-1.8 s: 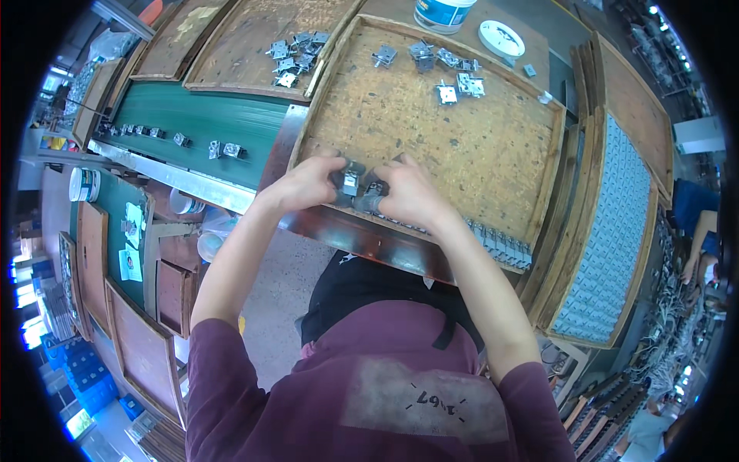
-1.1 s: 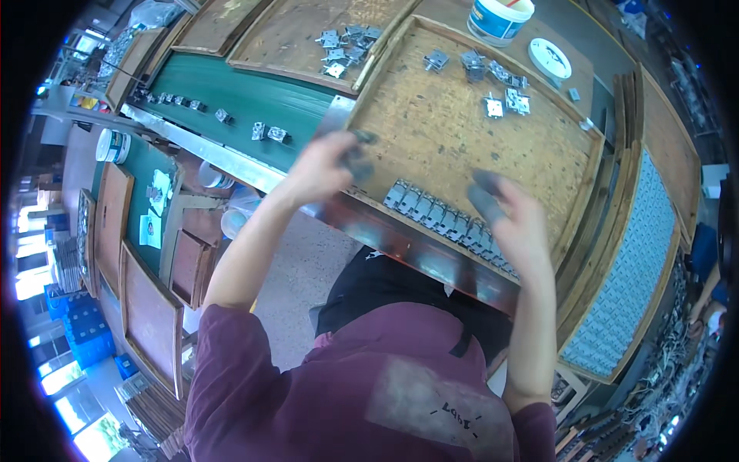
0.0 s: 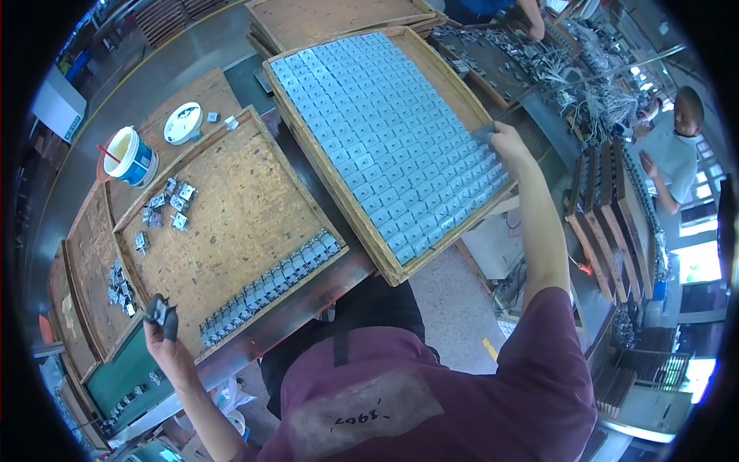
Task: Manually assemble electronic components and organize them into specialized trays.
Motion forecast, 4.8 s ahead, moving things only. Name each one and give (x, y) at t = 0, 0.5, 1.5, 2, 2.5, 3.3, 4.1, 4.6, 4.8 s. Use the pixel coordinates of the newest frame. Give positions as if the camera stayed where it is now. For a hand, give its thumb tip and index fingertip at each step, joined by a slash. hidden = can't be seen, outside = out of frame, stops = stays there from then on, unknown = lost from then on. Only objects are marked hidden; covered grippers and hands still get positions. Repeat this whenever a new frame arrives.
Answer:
metal component housing: (159, 311) (230, 305) (245, 322) (257, 331) (191, 332) (199, 343) stops
metal component housing: (156, 377) (156, 377) (156, 377) (156, 377) (160, 373) (167, 366) (220, 337) (251, 325) (255, 319)
square metal cover plate: (487, 133) (374, 215) (275, 310) (276, 322) hidden hidden hidden hidden hidden
square metal cover plate: hidden hidden hidden hidden hidden (509, 125) (260, 313) (269, 312) (272, 308)
left hand: (168, 316)/(154, 300) (256, 305)/(235, 277) (283, 319)/(239, 286) (281, 336)/(257, 303) (185, 345)/(189, 326) (172, 370)/(166, 368) (236, 342)/(215, 314) (264, 331)/(249, 307) (266, 327)/(254, 298)
right hand: (476, 133)/(477, 136) (372, 208)/(362, 190) (281, 317)/(276, 295) (291, 331)/(287, 301) (512, 135)/(511, 133) (504, 123)/(502, 121) (263, 324)/(253, 295) (281, 316)/(270, 302) (289, 313)/(276, 300)

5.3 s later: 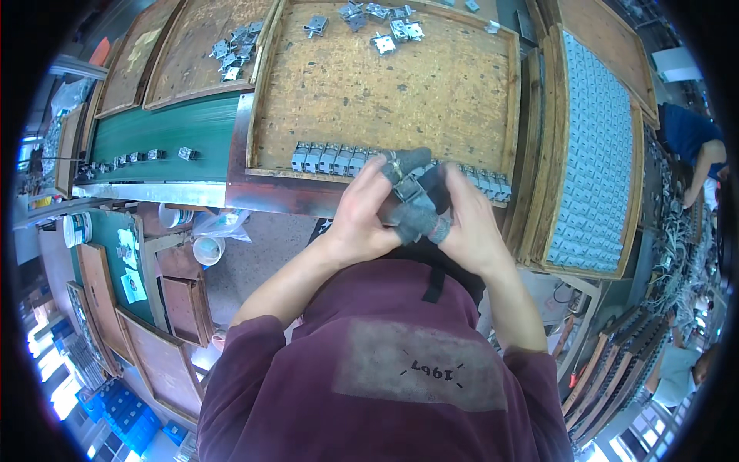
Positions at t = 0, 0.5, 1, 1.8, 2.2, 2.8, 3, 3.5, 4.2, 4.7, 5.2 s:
metal component housing: (408, 188) (379, 181) (276, 155) (286, 156) stops
metal component housing: (186, 154) (186, 154) (186, 154) (189, 148) (206, 137) (408, 189) (418, 188) (411, 186) (321, 154) (269, 143) (269, 149)
square metal cover plate: hidden hidden hidden hidden (574, 204) (428, 194) (429, 189) (419, 190) hidden hidden hidden
left hand: (418, 216)/(419, 153) (372, 205)/(381, 160) (241, 166)/(271, 147) (192, 151)/(188, 148) (217, 140)/(217, 122) (394, 205)/(408, 164) (402, 205)/(418, 164) (407, 220)/(404, 154) (336, 184)/(342, 151) (241, 160)/(268, 139) (244, 146)/(253, 127)
right hand: (412, 209)/(429, 187) (425, 220)/(438, 188) (631, 248)/(627, 243) (642, 246)/(642, 238) (572, 201)/(574, 183) (422, 207)/(442, 180) (428, 197)/(441, 174) (419, 200)/(433, 176) (431, 214)/(445, 179) (630, 263)/(628, 258) (621, 263)/(621, 258)

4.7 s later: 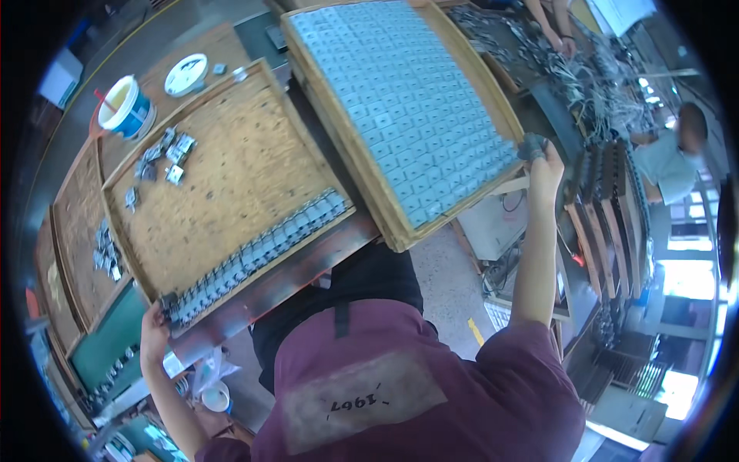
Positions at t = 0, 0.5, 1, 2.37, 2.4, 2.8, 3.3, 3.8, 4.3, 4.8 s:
metal component housing: (133, 350) (133, 350) (134, 346) (237, 303) (237, 303) (178, 314) (164, 313) (167, 316) stops
metal component housing: (111, 374) (111, 374) (111, 374) (111, 374) (111, 374) (111, 374) (114, 359) (116, 347) (118, 338) (133, 321)
square metal cover plate: hidden hidden (455, 125) (259, 297) (259, 297) hidden hidden hidden hidden hidden
left hand: (168, 327)/(172, 298) (160, 318)/(155, 300) (136, 344)/(132, 343) (272, 307)/(222, 269) (273, 310)/(226, 272) (209, 315)/(182, 290) (162, 327)/(169, 310) (180, 318)/(168, 295) (129, 336)/(121, 332) (143, 321)/(133, 308)
right hand: (526, 138)/(522, 136) (527, 140)/(525, 135) (451, 125)/(447, 107) (257, 322)/(256, 292) (256, 322)/(256, 293) (267, 293)/(262, 269) (391, 213)/(391, 206) (515, 152)/(519, 142) (535, 134)/(545, 136) (407, 140)/(401, 125)

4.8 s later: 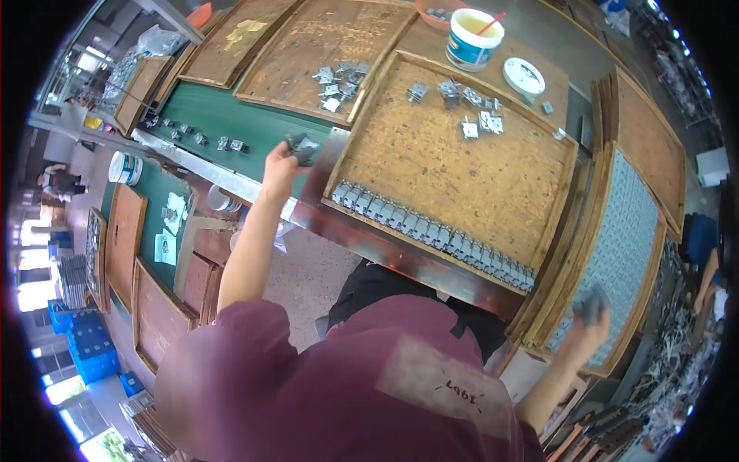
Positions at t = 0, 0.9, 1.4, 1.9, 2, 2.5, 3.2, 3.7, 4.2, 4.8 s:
metal component housing: (303, 149) (497, 257) (514, 267) (534, 301) (532, 300) (535, 247) (535, 255) stops
metal component housing: (469, 129) (469, 129) (469, 129) (469, 129) (469, 129) (469, 129) (469, 129) (461, 133) (469, 172) (511, 237)
square metal cover plate: (591, 304) (501, 262) (513, 268) (522, 304) (521, 304) hidden hidden hidden hidden hidden
square metal cover plate: hidden hidden hidden hidden hidden hidden hidden (637, 248) (586, 262) (549, 274)
left hand: (303, 157)/(307, 140) (482, 266)/(506, 238) (490, 284)/(517, 239) (509, 316)/(542, 278) (509, 312)/(539, 281) (517, 251)/(525, 239) (517, 188)/(518, 164) (454, 143)/(453, 128) (476, 167)/(476, 162) (492, 248)/(516, 227)
right hand: (593, 300)/(597, 287) (504, 272)/(517, 259) (512, 272)/(525, 259) (499, 308)/(506, 298) (503, 309)/(513, 300) (640, 302)/(634, 302) (657, 207)/(655, 214) (639, 240)/(641, 231) (586, 257)/(589, 245) (555, 267)/(558, 254)

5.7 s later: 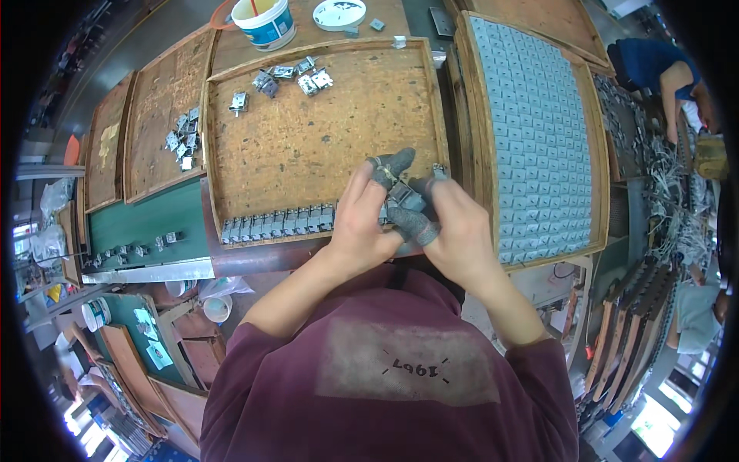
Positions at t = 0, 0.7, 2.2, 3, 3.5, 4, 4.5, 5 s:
metal component housing: (400, 193) (410, 168) (428, 180) stops
metal component housing: (172, 238) (172, 238) (178, 229) (381, 201) (401, 202) (409, 180) (411, 181) (415, 180)
square metal cover plate: hidden hidden (539, 104) (411, 202) (417, 212) hidden hidden hidden
left hand: (409, 214)/(400, 155) (404, 182)/(408, 155) (191, 227)/(188, 217) (380, 217)/(385, 176) (416, 230)/(409, 168) (412, 204)/(424, 166) (399, 197)/(402, 182) (304, 186)/(299, 165)
right hand: (413, 219)/(423, 193) (559, 139)/(554, 140) (537, 98)/(533, 84) (419, 211)/(418, 184) (403, 227)/(422, 187) (466, 193)/(472, 172) (575, 81)/(577, 83) (592, 69)/(592, 69)

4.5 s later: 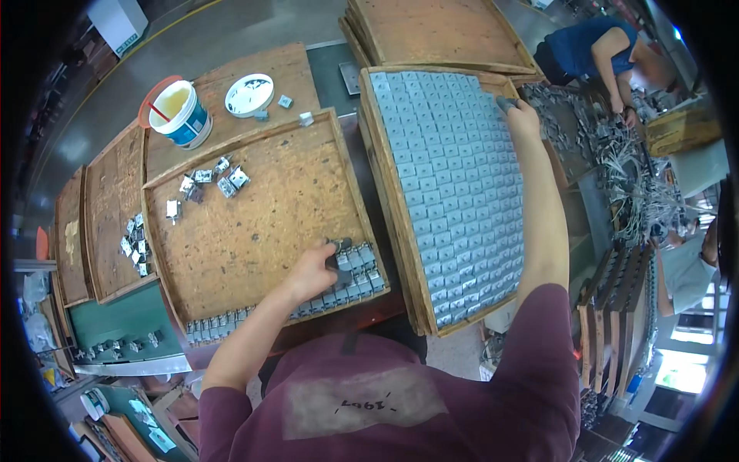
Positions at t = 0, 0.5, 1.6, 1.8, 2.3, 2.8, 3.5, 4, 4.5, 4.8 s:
metal component housing: (155, 338) (155, 338) (282, 315) (305, 314) (329, 291) (346, 301) (329, 267) (336, 264) stops
metal component housing: (135, 344) (135, 344) (135, 344) (135, 344) (135, 344) (135, 344) (135, 344) (135, 344) (147, 337) (170, 308)
square metal cover plate: hidden hidden (330, 299) (338, 304) (345, 288) (357, 302) hidden hidden hidden hidden
square metal cover plate: hidden hidden hidden hidden hidden hidden hidden hidden (473, 153) (362, 241)
left hand: (336, 276)/(337, 259) (246, 285)/(236, 267) (290, 323)/(281, 287) (310, 326)/(306, 287) (331, 309)/(328, 270) (363, 323)/(342, 270) (326, 278)/(325, 261) (250, 284)/(241, 262) (154, 331)/(148, 329) (182, 309)/(171, 289)
right hand: (499, 101)/(502, 102) (517, 81)/(517, 79) (332, 311)/(329, 284) (350, 309)/(343, 291) (356, 293)/(353, 279) (343, 326)/(356, 295) (518, 116)/(515, 115) (520, 93)/(523, 95) (472, 151)/(467, 136) (361, 247)/(357, 221)

